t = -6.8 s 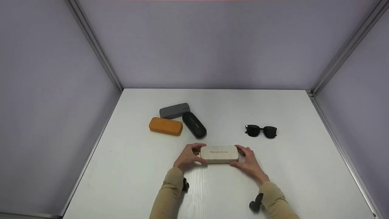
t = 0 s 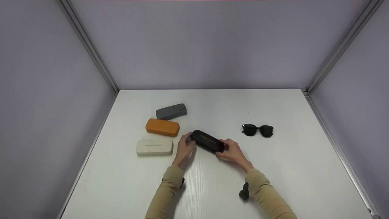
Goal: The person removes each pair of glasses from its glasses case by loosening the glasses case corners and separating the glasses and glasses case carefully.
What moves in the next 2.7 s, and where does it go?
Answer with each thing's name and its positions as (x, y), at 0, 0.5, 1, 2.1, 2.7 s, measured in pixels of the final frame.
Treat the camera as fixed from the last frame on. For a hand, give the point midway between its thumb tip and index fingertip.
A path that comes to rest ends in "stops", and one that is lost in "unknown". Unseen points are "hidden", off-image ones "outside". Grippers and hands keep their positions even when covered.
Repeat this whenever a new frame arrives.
black glasses case with gold lettering: (208, 141) (213, 145) (215, 148) stops
left hand: (192, 137) (196, 143) (199, 146) (202, 148) (207, 152)
right hand: (216, 148) (223, 149) stops

